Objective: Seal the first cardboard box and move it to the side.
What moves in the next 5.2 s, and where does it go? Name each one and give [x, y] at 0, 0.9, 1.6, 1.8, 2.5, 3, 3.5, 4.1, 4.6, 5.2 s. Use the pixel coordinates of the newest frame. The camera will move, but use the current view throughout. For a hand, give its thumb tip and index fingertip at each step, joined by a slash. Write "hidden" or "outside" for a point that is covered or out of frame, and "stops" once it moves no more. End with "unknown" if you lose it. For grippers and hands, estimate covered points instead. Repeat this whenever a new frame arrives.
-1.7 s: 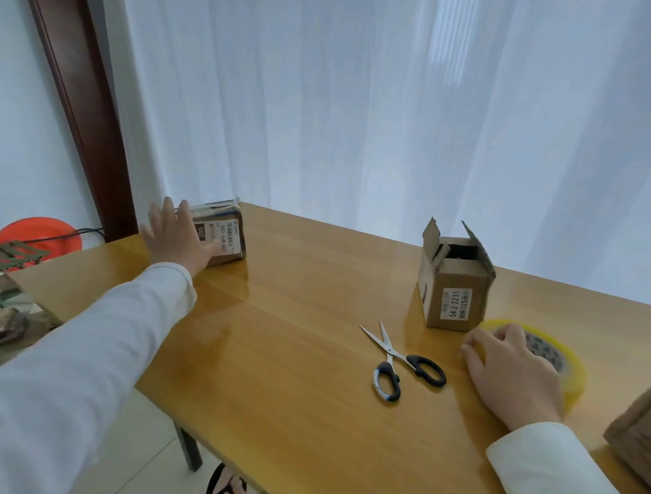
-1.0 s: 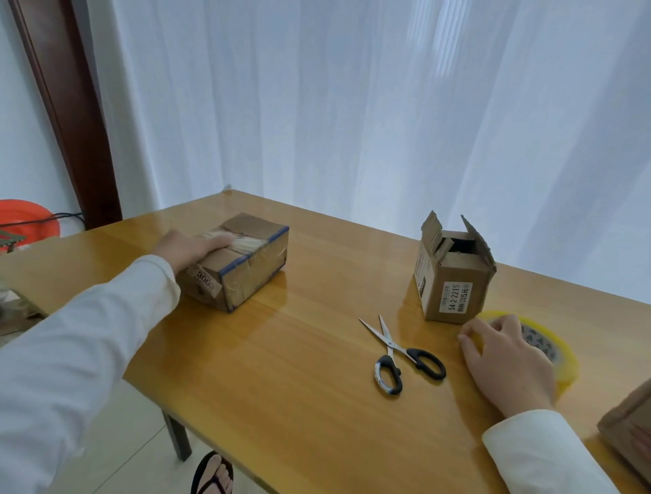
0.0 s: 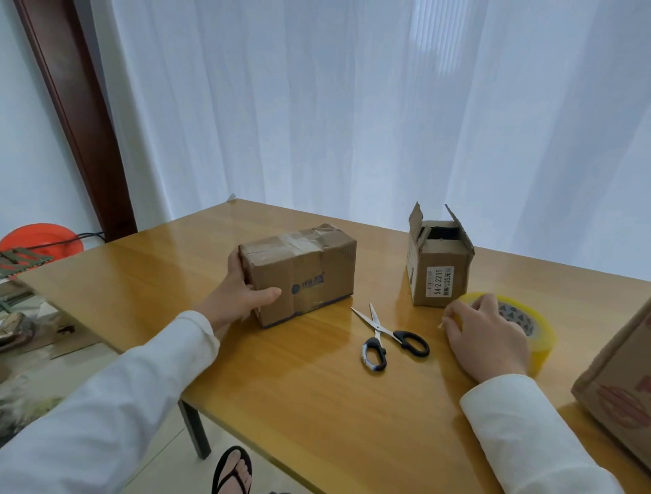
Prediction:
taped cardboard box: [300, 274] [306, 258] stops
small open-flapped cardboard box: [439, 262] [439, 262] [421, 276] [410, 293] [416, 267] [389, 258] stops
black-handled scissors: [384, 334] [384, 334] [384, 334] [384, 334] [384, 334] [384, 334] [384, 334] [384, 334] [384, 354] [426, 365]
yellow tape roll: [517, 326] [526, 321] [521, 289] [530, 299] [514, 302] [455, 299] [458, 315] [454, 320] [444, 311] [442, 304]
left hand: [282, 288]/[251, 241] [441, 274]/[415, 238] [387, 237]/[384, 253] [387, 250]/[377, 257] [418, 234]/[388, 210] [438, 291]/[437, 291] [413, 295]/[420, 304] [398, 284]/[401, 289] [395, 285]/[400, 291] [388, 283]/[399, 295]
right hand: [445, 308]/[447, 304] [459, 302]/[456, 300] [497, 278]/[495, 283] [525, 277]/[524, 280] [498, 282]/[498, 278] [430, 308]/[435, 293] [431, 302]/[467, 277] [373, 319]/[387, 345] [383, 360]/[392, 341] [438, 380]/[438, 352]

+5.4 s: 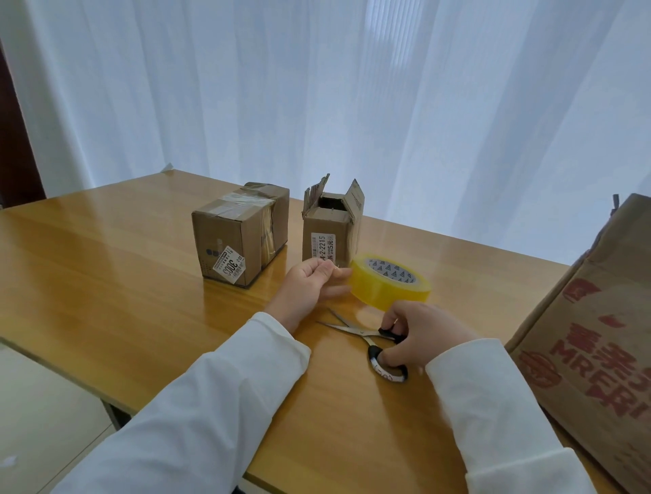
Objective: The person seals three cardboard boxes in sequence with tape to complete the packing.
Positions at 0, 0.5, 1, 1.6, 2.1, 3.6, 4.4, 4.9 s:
black-handled scissors: [367, 339] [381, 331] [394, 276] [435, 258] [447, 260] [442, 275] [402, 267] [406, 263]
yellow tape roll: [389, 281] [391, 279] [380, 276] [376, 275] [379, 276] [341, 278] [348, 264] [346, 270]
left hand: [330, 260]/[343, 272] [338, 258]/[349, 273] [339, 259]/[347, 269] [360, 268]/[365, 273] [413, 172]/[383, 212] [396, 188]/[355, 205] [369, 207]/[360, 197] unknown
right hand: [376, 352]/[379, 325] [384, 350]/[381, 328] [392, 291]/[393, 275] [436, 246]/[407, 258] [467, 262]/[396, 258] [458, 256]/[348, 275] [414, 253]/[325, 266] [428, 254]/[330, 250]

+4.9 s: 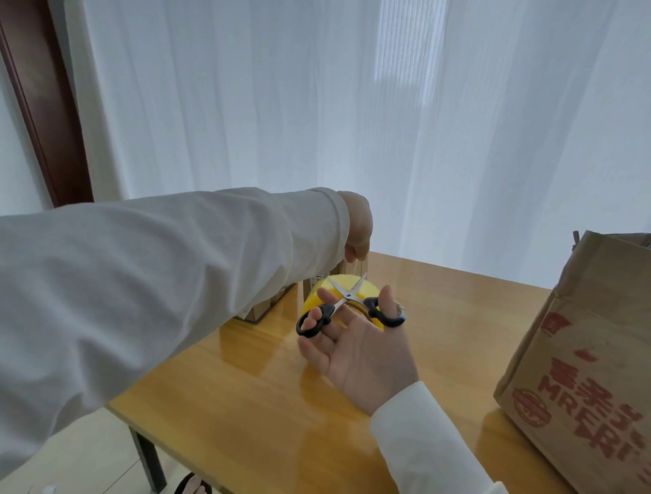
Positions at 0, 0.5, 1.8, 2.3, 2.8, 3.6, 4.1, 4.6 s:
black-handled scissors: [348, 299] [339, 298] [392, 320] [386, 361] [386, 361] [386, 361] [386, 361] hidden
yellow tape roll: [334, 306] [331, 311] [346, 315] [358, 319] [364, 319] [368, 319] [359, 338] [419, 325]
clear tape strip: hidden hidden [319, 254] [333, 256] [342, 258] [339, 263] [330, 272] [308, 291]
right hand: [385, 291]/[315, 288] [374, 289]/[326, 286] [413, 313]/[413, 307] [408, 297]/[404, 307] [367, 302]/[379, 302] [394, 295]/[385, 305] [367, 311]/[362, 339] [414, 315]/[423, 326]

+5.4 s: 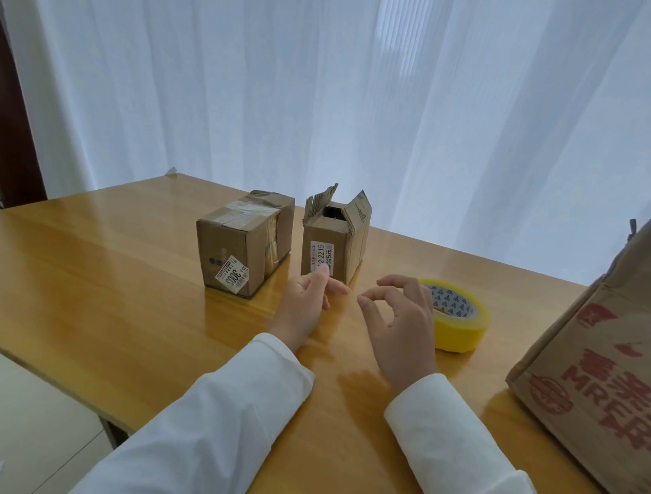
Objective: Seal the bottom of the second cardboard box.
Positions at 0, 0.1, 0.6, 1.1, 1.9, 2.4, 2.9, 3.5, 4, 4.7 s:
small open-flapped cardboard box: [336, 239] [336, 239] [336, 239] [361, 258] [309, 382] [309, 369] [307, 357] stops
clear tape strip: [347, 291] [349, 289] [386, 283] [384, 275] [292, 191] [297, 258] [288, 274] stops
left hand: [321, 261]/[348, 288] [318, 257]/[346, 285] [348, 250]/[294, 231] [352, 282]/[319, 249] [305, 289]/[316, 294] [288, 281]/[315, 292] [276, 284]/[303, 293] [271, 284]/[298, 291] [272, 282]/[297, 293] [274, 283]/[304, 291]
right hand: [360, 295]/[362, 298] [359, 295]/[360, 295] [390, 281]/[384, 283] [397, 281]/[394, 272] [292, 258]/[305, 189] [299, 238]/[300, 232] [293, 261]/[277, 260] [286, 269]/[276, 256] [285, 273]/[277, 262] [277, 285]/[277, 260]

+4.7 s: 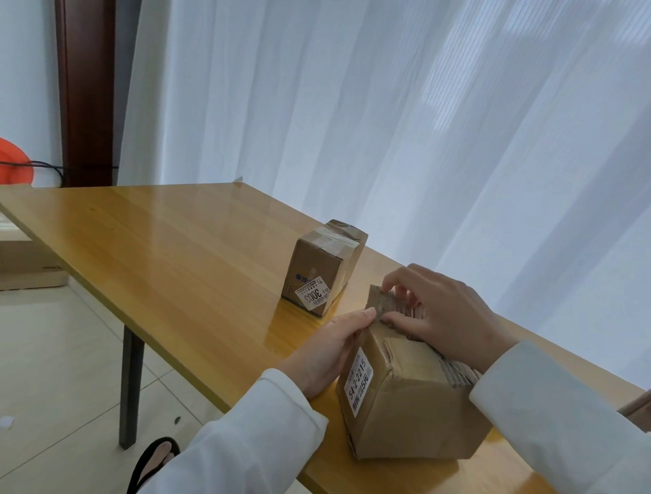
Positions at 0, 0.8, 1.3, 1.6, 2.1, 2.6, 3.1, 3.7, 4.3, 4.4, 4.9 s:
small open-flapped cardboard box: [414, 388] [407, 389] [399, 389] [400, 390] [402, 388] [411, 387] [411, 386] [402, 318] [406, 330] [396, 332] [371, 299]
left hand: [377, 313]/[396, 325] [380, 312]/[388, 330] [381, 312]/[382, 327] [378, 307]/[379, 331] [369, 311]/[380, 332] [367, 308]/[377, 329] [372, 311]/[380, 330] [340, 287]/[335, 284] [391, 339]/[345, 286] [397, 344]/[335, 277] [370, 331]/[321, 263]
right hand: [379, 315]/[381, 293] [386, 289]/[390, 302] [380, 289]/[382, 300] [377, 295]/[382, 298] [375, 318]/[382, 299] [390, 309]/[394, 308] [379, 315]/[382, 313] [407, 262]/[410, 273] [395, 281]/[393, 272] [387, 289]/[383, 281] [464, 359]/[494, 317]

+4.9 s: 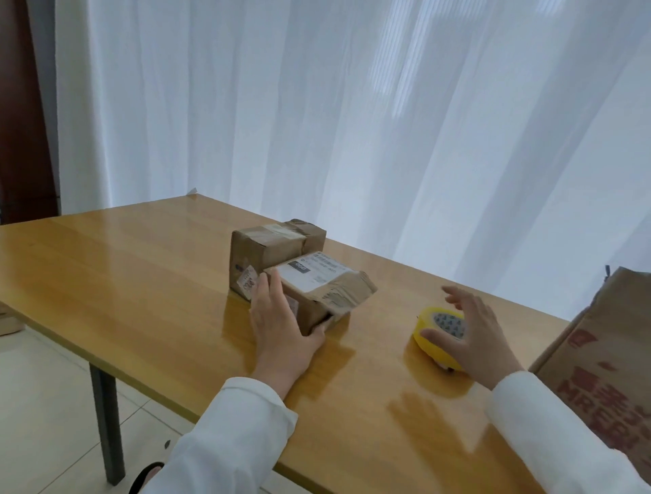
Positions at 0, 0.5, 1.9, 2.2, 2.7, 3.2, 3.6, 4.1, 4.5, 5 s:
small open-flapped cardboard box: [317, 288] [348, 298] stops
black-handled scissors: hidden hidden hidden hidden [440, 356] [437, 355] [459, 346] [447, 266] [434, 264] [445, 286]
yellow tape roll: [444, 335] [453, 338] [434, 341] [441, 347] [417, 359] [421, 374] [424, 376] [436, 384] [424, 380] [417, 402]
left hand: [330, 318]/[273, 262] [327, 311]/[320, 277] [395, 303]/[396, 310] [389, 290]/[394, 298] [419, 271]/[411, 275] [438, 282]/[434, 294] [440, 285]/[429, 292] [450, 296]/[440, 300] [430, 287]/[422, 293] [438, 277]/[429, 282]
right hand: [417, 329]/[439, 285] [440, 359]/[450, 328] [421, 383]/[426, 350] [447, 340]/[440, 358] [444, 335]/[434, 344] [436, 356]/[448, 362] [454, 352]/[450, 372] [436, 257]/[424, 277] [420, 255]/[414, 279] [433, 272]/[419, 296]

